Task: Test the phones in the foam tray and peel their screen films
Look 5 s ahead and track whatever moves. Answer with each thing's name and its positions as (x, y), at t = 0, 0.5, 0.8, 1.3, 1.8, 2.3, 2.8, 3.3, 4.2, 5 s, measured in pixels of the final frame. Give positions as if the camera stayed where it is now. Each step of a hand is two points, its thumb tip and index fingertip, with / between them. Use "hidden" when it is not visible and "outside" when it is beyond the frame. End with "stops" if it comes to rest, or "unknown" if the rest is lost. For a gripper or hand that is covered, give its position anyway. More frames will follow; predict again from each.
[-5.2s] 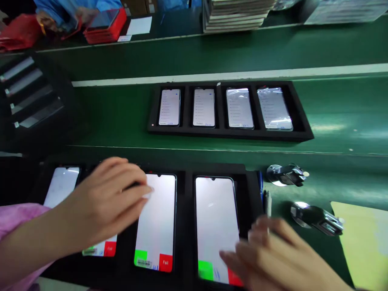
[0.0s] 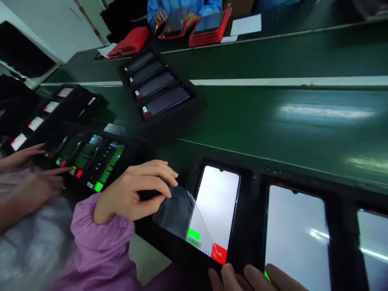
clear screen film with label: (185, 220) (202, 209) (209, 192) (218, 172) (225, 164) (214, 201) (213, 209) stops
left hand: (162, 191)/(168, 200) (187, 173)/(191, 180) (197, 170)/(212, 166) (165, 199)/(179, 188) (172, 233)/(183, 213) (175, 252)/(184, 228) (177, 263)/(192, 250) (242, 285)/(280, 271) (265, 247)/(275, 217) (263, 271)/(271, 235)

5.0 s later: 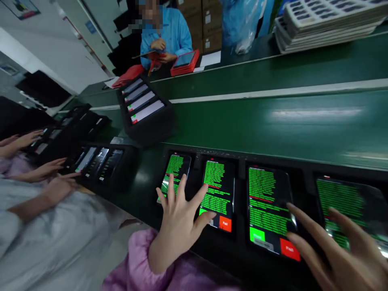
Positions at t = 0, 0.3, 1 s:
left hand: (203, 213)/(205, 189) (169, 223)/(178, 206) (205, 198)/(205, 182)

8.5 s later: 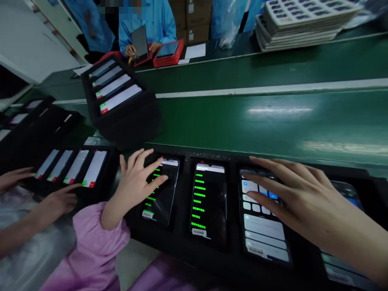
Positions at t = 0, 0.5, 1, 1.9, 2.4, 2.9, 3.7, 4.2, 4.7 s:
black foam tray of four phones: (233, 210) (233, 210) (233, 210) (233, 210) (233, 210) (271, 130) (320, 117) stops
clear screen film with label: (162, 192) (162, 192) (162, 192) (162, 192) (162, 192) (210, 121) (274, 117) stops
clear screen film with label: (208, 202) (208, 202) (208, 202) (208, 202) (208, 202) (242, 123) (302, 115) stops
clear screen film with label: (264, 217) (264, 217) (264, 217) (264, 217) (264, 217) (293, 125) (339, 115) stops
clear screen film with label: (346, 230) (346, 230) (346, 230) (346, 230) (346, 230) (370, 127) (383, 114) stops
clear screen film with label: hidden hidden hidden hidden hidden (329, 228) (321, 233) outside (330, 250)
left hand: (164, 174)/(162, 165) (180, 193)/(181, 178) (155, 182)/(158, 170) (198, 192)/(199, 176) (157, 182)/(154, 165) (196, 110)/(189, 121) (249, 178)/(238, 177) outside (255, 207)/(273, 205)
right hand: (260, 194)/(247, 172) (261, 202)/(247, 186) (272, 203)/(254, 183) (333, 213)/(309, 196) unknown

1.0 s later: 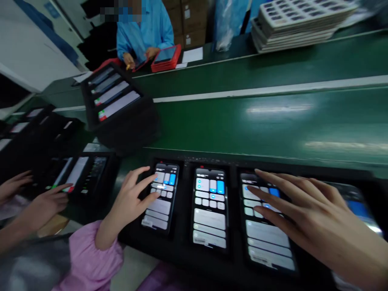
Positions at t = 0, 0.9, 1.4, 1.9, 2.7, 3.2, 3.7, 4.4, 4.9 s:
black foam tray of four phones: (235, 214) (235, 214) (235, 214) (268, 134) (316, 120) stops
clear screen film with label: (161, 197) (161, 197) (161, 197) (207, 126) (270, 121) stops
clear screen film with label: (210, 209) (210, 209) (210, 209) (239, 127) (298, 118) stops
clear screen film with label: (267, 222) (267, 222) (267, 222) (290, 129) (336, 117) stops
clear screen film with label: (358, 226) (358, 226) (358, 226) (366, 131) (380, 115) stops
clear screen film with label: hidden hidden hidden (333, 235) (326, 240) outside (336, 257) (323, 206) (334, 239)
clear screen film with label: hidden hidden hidden (264, 225) (264, 225) (264, 225) (264, 225) (272, 233) (251, 261)
left hand: (153, 188)/(156, 176) (197, 198)/(197, 182) (155, 190)/(152, 172) (192, 115)/(186, 126) (248, 183)/(237, 182) outside (256, 214)/(274, 212) (276, 245)/(285, 255) (217, 256)/(232, 274)
right hand: (272, 210)/(254, 189) (336, 219)/(310, 201) unknown

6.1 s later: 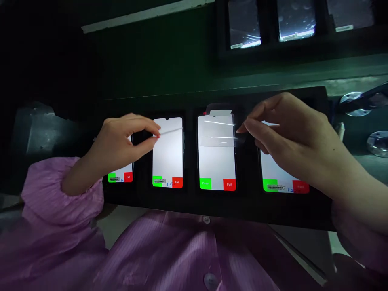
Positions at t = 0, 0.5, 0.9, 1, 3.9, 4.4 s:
clear screen film with label: (218, 126) (221, 154) stops
clear screen film with label: (168, 155) (169, 195) hidden hidden (196, 155) (196, 155)
clear screen film with label: (121, 162) (121, 162) (121, 162) (121, 162) (126, 154) (127, 112)
left hand: (156, 135)/(158, 138) (133, 225)/(149, 225) (110, 156)/(117, 156) (110, 145)/(117, 141) (107, 133)/(117, 116) (91, 171)/(100, 162)

